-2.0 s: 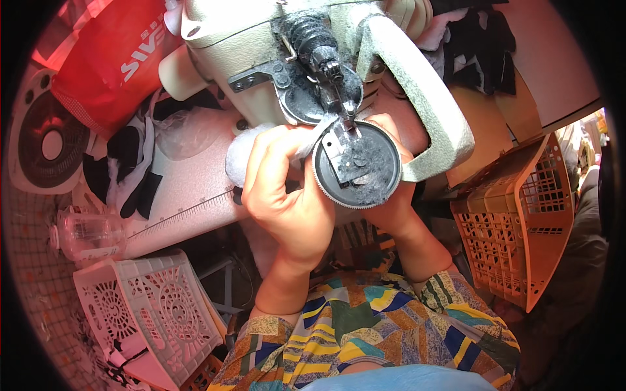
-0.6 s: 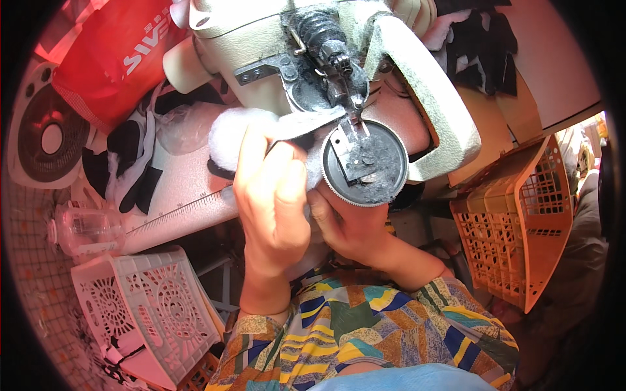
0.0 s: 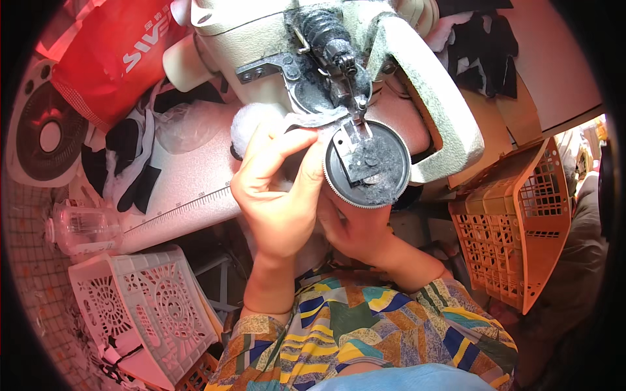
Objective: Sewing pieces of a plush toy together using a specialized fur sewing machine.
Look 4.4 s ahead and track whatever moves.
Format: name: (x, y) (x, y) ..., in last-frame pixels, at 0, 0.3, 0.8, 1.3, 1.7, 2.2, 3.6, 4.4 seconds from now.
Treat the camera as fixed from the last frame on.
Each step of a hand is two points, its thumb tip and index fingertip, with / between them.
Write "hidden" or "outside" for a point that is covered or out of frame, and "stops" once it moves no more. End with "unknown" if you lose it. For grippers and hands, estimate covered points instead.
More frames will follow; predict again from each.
black and white plush fabric piece: (286, 132) (287, 123) (282, 119) (288, 145) (286, 149) (286, 136) (276, 203) (257, 234)
left hand: (320, 149)/(315, 135) (311, 134)/(306, 126) (310, 137)/(310, 129) (297, 177)/(294, 171) (288, 174)/(280, 171) (281, 158)/(276, 152) (264, 172)/(264, 161) (205, 215)/(230, 200)
right hand: (317, 197)/(315, 176) (316, 199)/(314, 181) (316, 194)/(312, 174) (313, 193)/(307, 177) (302, 203)/(301, 186) (291, 201)/(297, 171) (304, 203)/(293, 191) (239, 210)/(238, 186)

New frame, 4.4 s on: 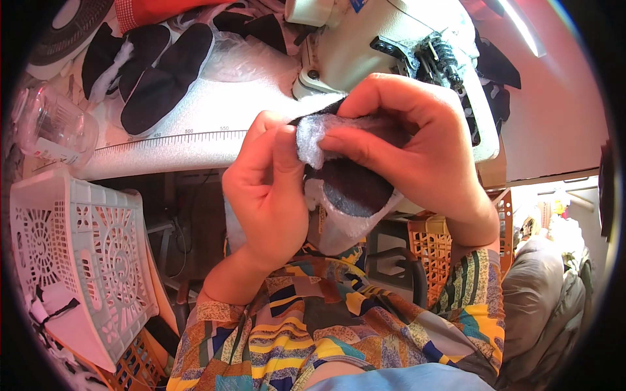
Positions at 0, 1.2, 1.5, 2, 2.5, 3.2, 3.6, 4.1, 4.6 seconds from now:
black and white plush fabric piece: (344, 171) (338, 162) (364, 166) (371, 163) (373, 163) (396, 158) (414, 144) (407, 110) (395, 106)
left hand: (291, 134)/(317, 132) (213, 62)/(190, 19) (363, 135)/(345, 62) (346, 131)/(350, 110) (359, 123)/(357, 105) (390, 110)/(392, 93) (412, 97)/(423, 86) (386, 92)/(395, 79) (396, 101)/(381, 66)
right hand: (334, 142)/(345, 120) (360, 109)/(363, 94) (359, 118)/(358, 98) (396, 122)/(403, 112) (417, 96)/(417, 90) (519, 127)/(516, 121) (500, 178)/(503, 166) (361, 163)/(369, 140) (443, 158)/(450, 143)

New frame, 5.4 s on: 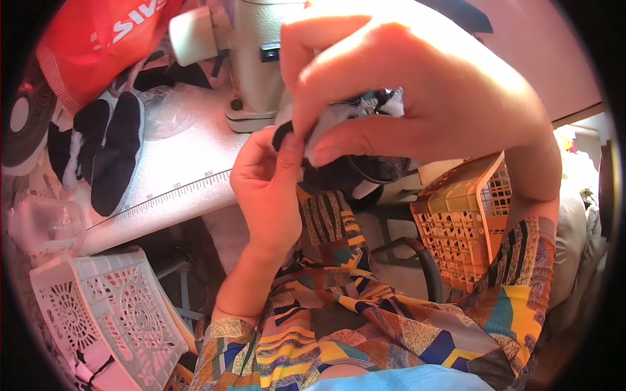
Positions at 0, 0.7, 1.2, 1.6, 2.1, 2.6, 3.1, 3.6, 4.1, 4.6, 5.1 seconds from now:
black and white plush fabric piece: (325, 137) (306, 147) (320, 131) (318, 148) (315, 144) (318, 146) (334, 125) (341, 119) (336, 120) (324, 120) (323, 120)
left hand: (293, 147)/(290, 130) (290, 149)/(278, 128) (293, 154)/(288, 138) (293, 130)/(297, 117) (292, 138)/(295, 118) (308, 137)/(301, 134) (322, 128)/(309, 133) (346, 128)/(334, 129) (333, 129)/(328, 124) (317, 132)/(322, 121) (317, 134)/(322, 122)
right hand: (330, 186)/(312, 142) (340, 152)/(342, 110) (325, 153)/(324, 109) (329, 153)/(327, 128) (319, 117)/(316, 105) (301, 114)/(304, 107) (535, 136)/(501, 127) (501, 130)/(478, 131) (377, 137)/(379, 122) (337, 152)/(339, 133) (332, 155)/(335, 135)

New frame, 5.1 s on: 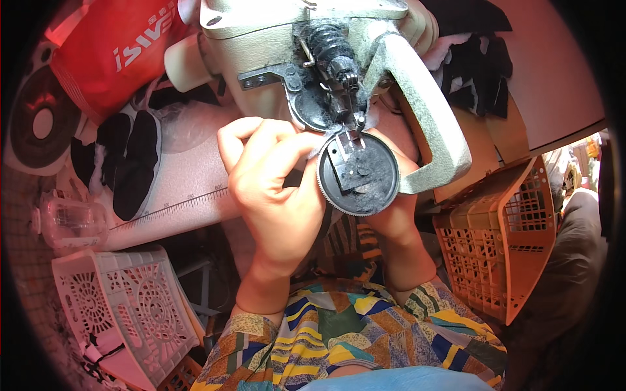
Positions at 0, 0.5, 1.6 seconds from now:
black and white plush fabric piece: (325, 140) (317, 141) (310, 133)
left hand: (318, 154)/(320, 144) (293, 152)/(303, 137) (308, 164)/(310, 152)
right hand: (336, 174)/(339, 153) (302, 195)/(306, 160) (306, 213)/(303, 194)

